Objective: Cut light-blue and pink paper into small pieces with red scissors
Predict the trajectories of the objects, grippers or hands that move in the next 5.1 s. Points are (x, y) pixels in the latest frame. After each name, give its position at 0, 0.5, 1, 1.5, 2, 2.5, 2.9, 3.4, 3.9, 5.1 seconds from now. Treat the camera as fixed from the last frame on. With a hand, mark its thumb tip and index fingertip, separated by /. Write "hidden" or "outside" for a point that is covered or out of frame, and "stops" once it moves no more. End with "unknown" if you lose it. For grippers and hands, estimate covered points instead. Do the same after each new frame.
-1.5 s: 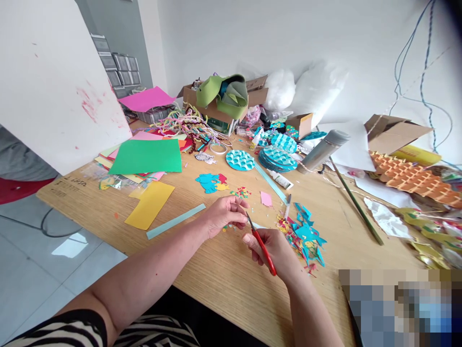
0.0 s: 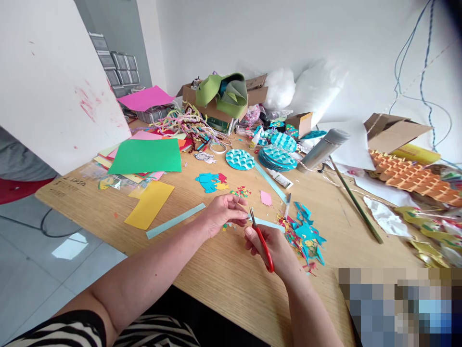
red-handled scissors: (263, 243) (262, 242) (261, 241) (267, 240) (274, 238) (264, 239) (266, 267) (266, 336) (260, 342) (246, 340)
left hand: (250, 216)/(246, 205) (250, 216)/(246, 205) (250, 214)/(245, 204) (245, 220)/(241, 212) (225, 220)/(231, 223) (255, 210)/(256, 211) (264, 232)/(264, 239) (271, 281)/(268, 290) (266, 285)/(261, 296) (246, 285)/(254, 261)
right hand: (241, 230)/(248, 248) (241, 229)/(248, 247) (240, 230)/(248, 246) (246, 225)/(250, 242) (255, 217)/(256, 236) (261, 221)/(247, 243) (275, 242)/(245, 268) (281, 313)/(239, 324) (282, 315)/(234, 329) (251, 307)/(222, 336)

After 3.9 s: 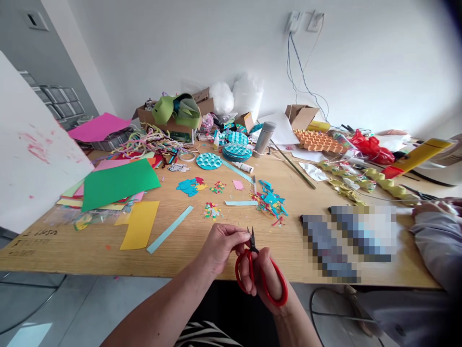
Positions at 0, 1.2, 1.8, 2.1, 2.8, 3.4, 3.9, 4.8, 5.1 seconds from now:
red-handled scissors: (258, 271) (251, 277) (252, 279) (252, 280) (261, 293) (254, 289) (255, 294) (264, 197) (274, 184)
left hand: (251, 235)/(251, 245) (241, 244)/(241, 228) (241, 242)/(241, 225) (239, 241)/(238, 225) (230, 233)/(233, 223) (240, 247)/(238, 252) (231, 246)/(233, 253) (216, 207)/(217, 213) (232, 204)/(230, 206)
right hand: (265, 247)/(242, 277) (247, 254)/(237, 288) (249, 257)/(238, 289) (247, 259)/(238, 291) (264, 270)/(246, 309) (253, 267)/(238, 302) (255, 279)/(241, 312) (251, 192)/(254, 195) (263, 175)/(265, 182)

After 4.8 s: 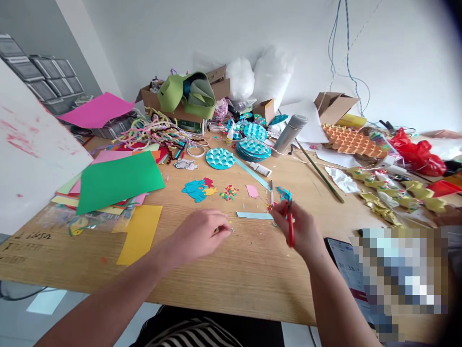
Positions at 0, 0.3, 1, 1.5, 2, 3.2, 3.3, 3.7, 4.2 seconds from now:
red-handled scissors: (290, 221) (302, 202) (302, 204) (248, 260) (246, 254) (246, 211) (244, 209) (246, 212) (245, 212)
shorter light-blue paper strip: (254, 216) (260, 215) (260, 212) (209, 171) (181, 163) (191, 173) stops
left hand: (228, 229)/(228, 234) (246, 218)/(242, 219) (242, 210)/(241, 214) (202, 188)/(202, 190) (183, 183)/(182, 184) (188, 191)/(188, 192) stops
right hand: (272, 211)/(276, 215) (289, 189)/(289, 196) (289, 194)/(287, 200) (246, 258)/(240, 259) (251, 246)/(242, 245) (248, 209)/(240, 206) (244, 208)/(237, 206) (245, 210)/(241, 209) (245, 210)/(242, 210)

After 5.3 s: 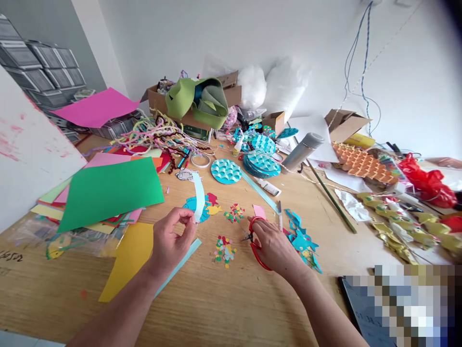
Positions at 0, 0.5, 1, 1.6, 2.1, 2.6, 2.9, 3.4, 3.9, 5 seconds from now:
red-handled scissors: (256, 242) (275, 264) (270, 229) (321, 279) (342, 320) outside outside outside outside (340, 314)
shorter light-blue paper strip: (200, 196) (205, 198) (210, 216) (224, 229) (294, 309) (295, 304) (298, 315) (302, 322) (309, 326) (310, 299)
small pink paper piece: (259, 211) (259, 211) (260, 213) (271, 262) (278, 293) (276, 287) (281, 297) (286, 300) (294, 306) (297, 288)
left hand: (193, 219)/(194, 219) (199, 220)/(198, 222) (208, 227)/(205, 229) (221, 236)/(228, 233) (287, 303)/(281, 307) (290, 295)/(279, 298) (293, 307)/(279, 309) (295, 308)/(282, 314) (295, 312)/(284, 319) (309, 294)/(301, 299)
right hand: (260, 241)/(252, 236) (277, 257)/(270, 256) (273, 219)/(270, 222) (287, 265)/(292, 268) (309, 296)/(303, 291) outside (301, 339)/(301, 346) (294, 331)/outside (298, 329)/outside (315, 291)/(309, 307)

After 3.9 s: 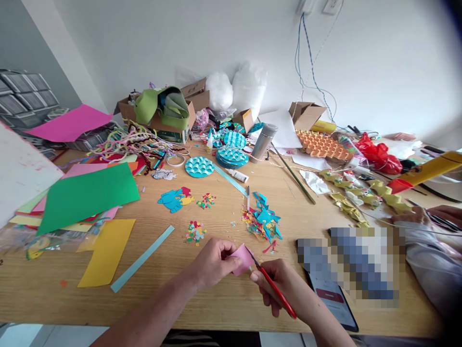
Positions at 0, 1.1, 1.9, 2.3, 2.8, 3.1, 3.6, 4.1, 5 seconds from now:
red-handled scissors: (271, 283) (281, 260) (284, 269) (258, 276) (254, 288) (264, 311) (238, 332) outside outside
shorter light-blue paper strip: (250, 269) (257, 253) (251, 249) (231, 258) (227, 280) (227, 280) (225, 275) (208, 296) (210, 294)
small pink paper piece: (243, 259) (247, 246) (231, 239) (175, 252) (171, 276) (168, 287) (164, 281) (160, 275) (163, 277)
left hand: (241, 261)/(232, 268) (251, 246)/(250, 253) (231, 239)/(230, 246) (175, 253)/(174, 263) (159, 280)/(171, 283) (154, 309)/(172, 284) (167, 346)/(177, 286) outside/(200, 292) (184, 323)/(198, 288)
right hand: (245, 274)/(263, 293) (261, 246)/(263, 263) (258, 255)/(261, 263) (235, 261)/(237, 274) (238, 269)/(248, 263) (245, 287)/(252, 273) (237, 317)/(228, 302) (215, 329)/(212, 321) (216, 341)/(210, 327)

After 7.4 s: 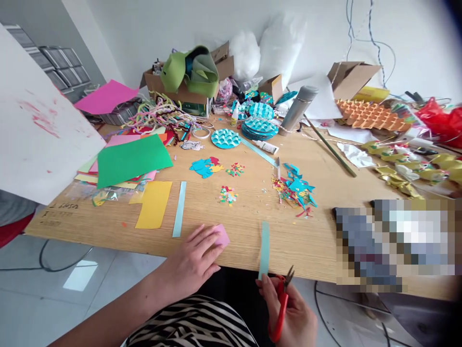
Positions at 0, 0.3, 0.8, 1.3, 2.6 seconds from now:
red-handled scissors: (282, 304) (325, 314) (374, 318) (292, 275) (328, 278)
shorter light-blue paper strip: (264, 251) (297, 268) (335, 259) (244, 228) (277, 225)
small pink paper piece: (221, 236) (248, 238) (278, 239) (276, 237) (283, 254)
left hand: (217, 265)/(227, 248) (247, 268)/(255, 251) (281, 248)/(283, 246) (257, 221)/(252, 230) (185, 233)/(192, 219)
right hand: (261, 276)/(262, 284) (293, 285)/(294, 283) (328, 277)/(330, 289) (277, 263)/(276, 261) (303, 261)/(301, 260)

